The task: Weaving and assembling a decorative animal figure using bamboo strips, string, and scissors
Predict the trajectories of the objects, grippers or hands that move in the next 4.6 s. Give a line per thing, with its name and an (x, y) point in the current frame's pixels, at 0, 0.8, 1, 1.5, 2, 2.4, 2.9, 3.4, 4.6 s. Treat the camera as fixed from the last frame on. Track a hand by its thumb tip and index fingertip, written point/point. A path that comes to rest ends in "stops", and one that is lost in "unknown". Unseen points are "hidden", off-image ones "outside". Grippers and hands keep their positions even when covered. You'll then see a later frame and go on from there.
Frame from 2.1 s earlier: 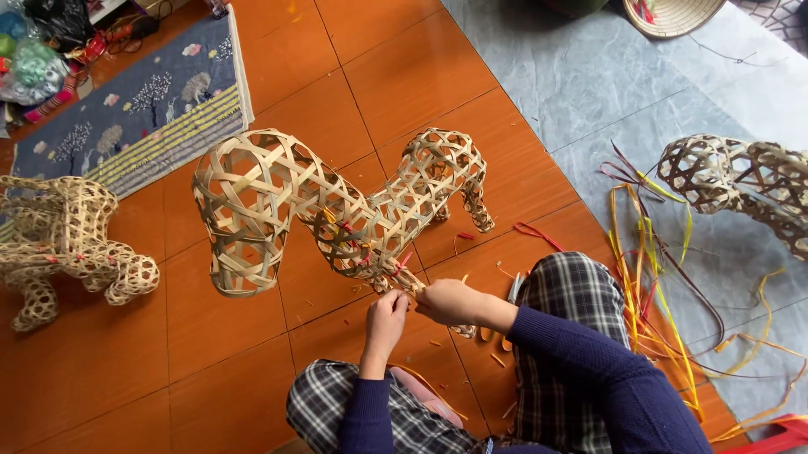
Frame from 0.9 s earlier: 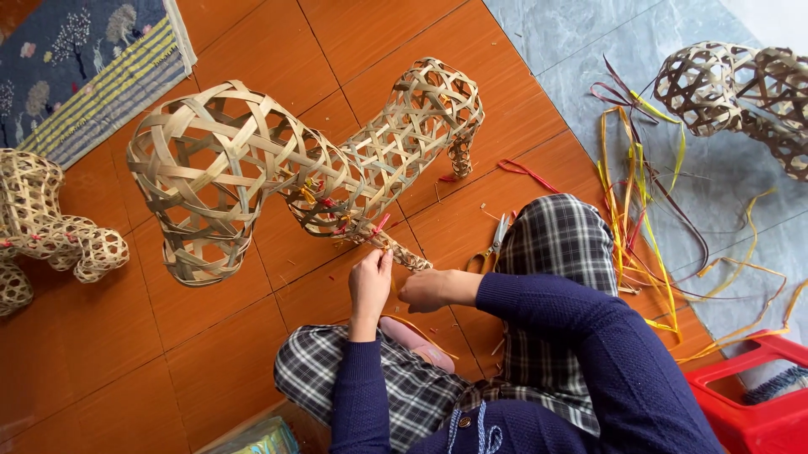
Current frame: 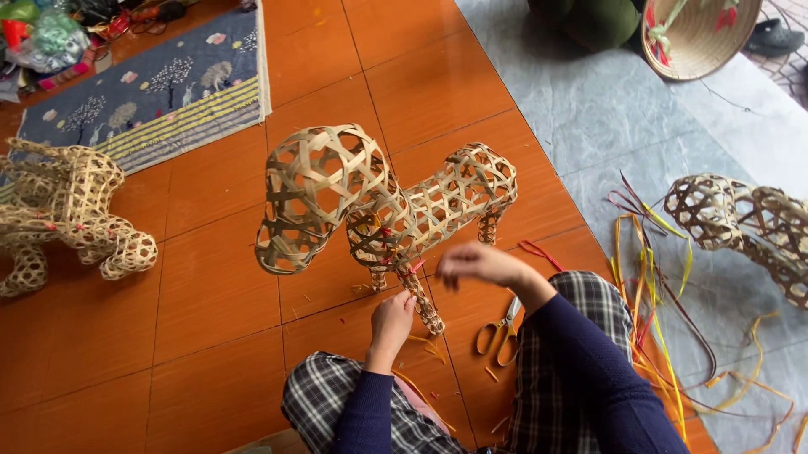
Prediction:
yellow-handled scissors: (502, 330) (509, 325) (511, 320) (510, 317) (478, 312) (457, 352) (454, 345) (455, 345) (448, 348)
right hand: (442, 268)/(438, 281) (501, 341)/(503, 333) (499, 329)/(507, 327) (499, 327)/(519, 323) (466, 300)/(468, 314) (447, 352)/(457, 367) (440, 351)/(448, 353) (440, 353)/(449, 357) (437, 353)/(442, 356)

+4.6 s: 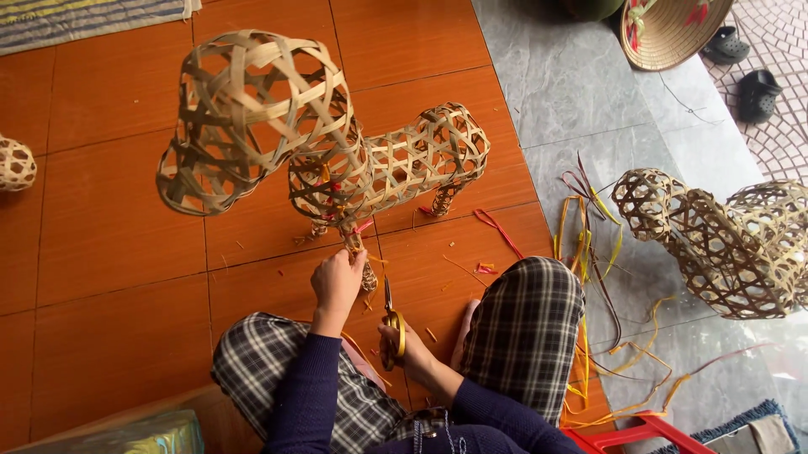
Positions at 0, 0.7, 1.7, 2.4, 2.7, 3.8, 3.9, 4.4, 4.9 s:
yellow-handled scissors: (393, 323) (405, 317) (392, 292) (377, 270) (379, 271) (417, 308) stops
yellow plastic string: (371, 259) (352, 244) (347, 255) (342, 254) (341, 256) (369, 291) (368, 293) (359, 321) (380, 270)
left hand: (364, 251)/(351, 270) (355, 250)/(349, 255) (341, 254)/(345, 260) (337, 259)/(344, 262) (335, 261)/(343, 263) (362, 295)/(364, 299) (366, 295)/(369, 295) (388, 283)/(390, 282) (399, 270)/(406, 273)
right hand: (380, 324)/(384, 327) (386, 321)/(391, 315) (377, 294)/(381, 311) (364, 276)/(364, 279) (363, 279)/(366, 285) (364, 328)/(363, 298) (360, 322)/(371, 308) (335, 345)/(354, 373) (379, 318)/(378, 325)

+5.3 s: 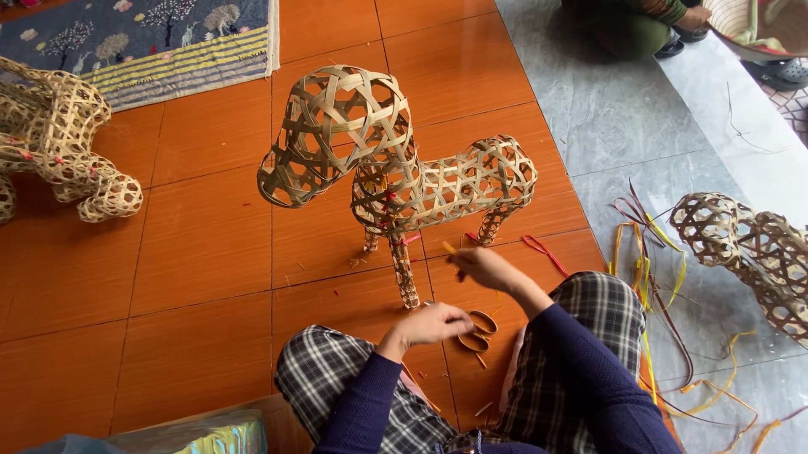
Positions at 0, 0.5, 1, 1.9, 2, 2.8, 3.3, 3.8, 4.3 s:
woven bamboo horse figure: (389, 174) (389, 174) (400, 177) (375, 164) (383, 163) (391, 155) (397, 165) stops
yellow plastic string: (449, 248) (421, 270) (430, 253) (442, 228) (444, 224) hidden hidden hidden hidden
left hand: (472, 326)/(472, 329) (382, 281)/(386, 283) (372, 218)/(361, 191) (389, 212)/(384, 216) (398, 232)/(380, 227) (394, 236)/(375, 225) (384, 223)/(372, 210) stops
right hand: (453, 262)/(446, 265) (427, 281)/(423, 288) (392, 290)/(387, 289) (429, 255)/(430, 258) (438, 243)/(439, 242) (458, 217)/(455, 214) (447, 214)/(450, 216) (453, 218)/(460, 212) (443, 213)/(451, 210)

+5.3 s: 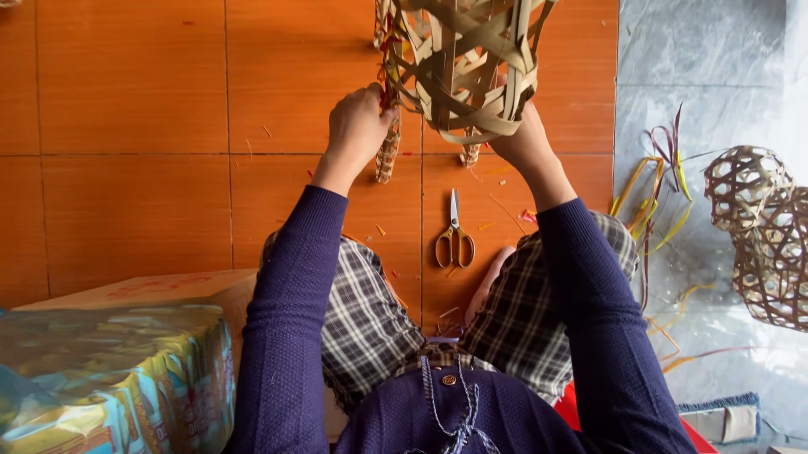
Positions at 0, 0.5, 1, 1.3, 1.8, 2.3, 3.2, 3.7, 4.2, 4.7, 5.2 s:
woven bamboo horse figure: (448, 63) (450, 79) (452, 60) (458, 41) (457, 46) (460, 9) outside (457, 9) (459, 6) outside outside
left hand: (395, 110)/(382, 101) (392, 116)/(384, 98) (400, 109)/(390, 90) (403, 117)/(393, 101) (402, 122)/(396, 107) (438, 131)/(430, 122) (449, 85)/(448, 87) (450, 89)/(448, 87) (473, 70)/(467, 67) (481, 60)/(487, 68) (474, 66)/(481, 59)
right hand: (490, 148)/(494, 153) (488, 173)/(492, 173) (491, 160)/(496, 157) (489, 127)/(494, 120) (484, 121)/(490, 112) (493, 111)/(510, 74) (454, 127)/(469, 128) (452, 128)/(468, 128) (453, 128)/(469, 127) (455, 127)/(469, 127) (476, 121)/(487, 140)

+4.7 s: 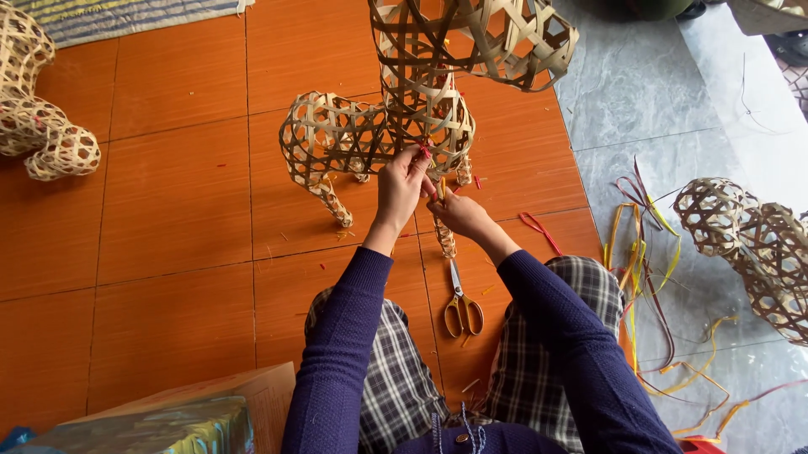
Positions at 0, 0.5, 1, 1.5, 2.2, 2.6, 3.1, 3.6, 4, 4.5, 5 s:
woven bamboo horse figure: (412, 111) (413, 112) (417, 113) (416, 115) (430, 119) (432, 118) (433, 117) (436, 125) (431, 124) (431, 122) (428, 117)
yellow plastic string: (442, 188) (445, 186) (438, 186) (461, 179) (458, 245) (457, 250) (439, 164) (462, 178) (465, 184) (493, 221) (503, 220)
left hand: (428, 153)/(435, 157) (425, 158)/(430, 153) (440, 177)/(429, 149) (428, 165)/(433, 155) (434, 165)/(444, 164) (436, 166)/(439, 168) (426, 167)/(427, 170) (465, 184)/(464, 190) (461, 187)/(460, 185) (453, 188)/(455, 188) (448, 170)/(459, 179)
right hand: (428, 205)/(441, 204) (439, 197)/(453, 210) (435, 199)/(441, 195) (470, 178)/(471, 179) (449, 178)/(443, 161) (450, 179)/(446, 157) (459, 175)/(450, 159) (461, 188)/(455, 170) (459, 204)/(459, 205) (462, 190)/(464, 184) (459, 183)/(455, 167)

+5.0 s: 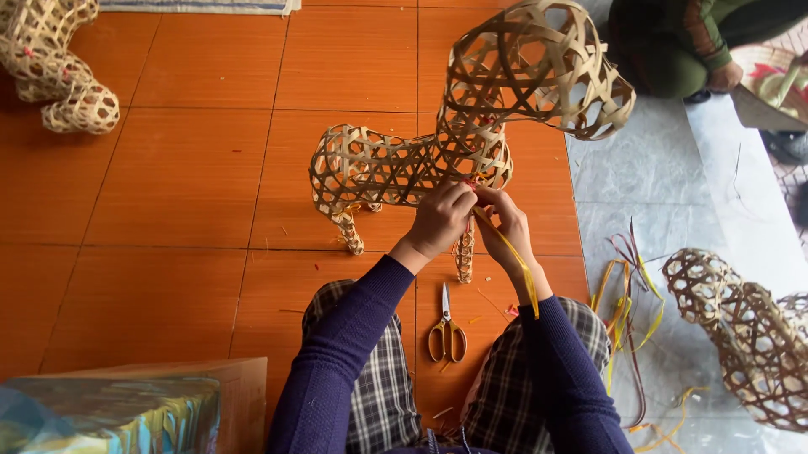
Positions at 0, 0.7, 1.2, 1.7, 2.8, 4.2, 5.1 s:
yellow plastic string: (510, 250) (454, 266) (432, 255) (438, 212) (464, 213) (514, 184) (467, 220)
left hand: (465, 193)/(475, 204) (467, 202)/(469, 205) (462, 199)/(459, 206) (481, 209)/(477, 218) (470, 195)/(477, 194) (470, 193)/(475, 177) (473, 210)/(470, 193)
right hand: (474, 207)/(474, 191) (473, 206)/(470, 193) (473, 205)/(477, 211) (494, 201)/(490, 200) (480, 207)/(486, 204) (478, 203)/(475, 200) (476, 194)/(469, 193)

